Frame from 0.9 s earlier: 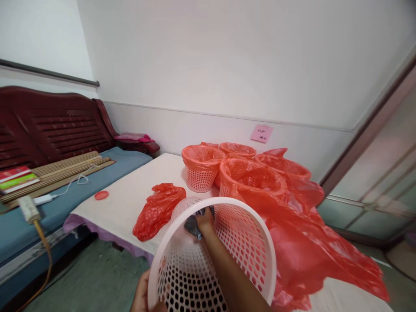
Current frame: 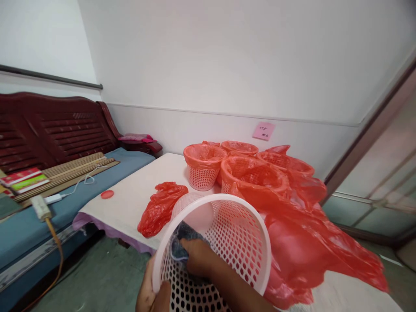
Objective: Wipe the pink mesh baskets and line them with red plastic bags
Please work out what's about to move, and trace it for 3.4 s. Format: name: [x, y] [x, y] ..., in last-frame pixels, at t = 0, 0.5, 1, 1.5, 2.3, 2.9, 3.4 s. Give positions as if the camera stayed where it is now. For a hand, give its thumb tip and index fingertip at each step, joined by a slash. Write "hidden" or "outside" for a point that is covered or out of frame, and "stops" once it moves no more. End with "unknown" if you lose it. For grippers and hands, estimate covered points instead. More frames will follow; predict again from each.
pink mesh basket: [211, 253] [210, 251] [213, 251] [210, 245] [218, 266] [222, 269] [210, 258]
dark gray cleaning cloth: [185, 241] [200, 277] [191, 277] [189, 272] [199, 239] [199, 248] hidden
left hand: [170, 269]/[161, 245] [172, 257]/[165, 229] [175, 236]/[171, 219] [177, 232]/[172, 220] [175, 257]/[171, 233] [174, 263]/[175, 238] [162, 245]/[166, 228]
right hand: [189, 264]/[181, 251] [206, 303]/[203, 299] [194, 295]/[189, 284] [190, 289]/[184, 279] [203, 259]/[196, 250] [202, 262]/[200, 253] unknown

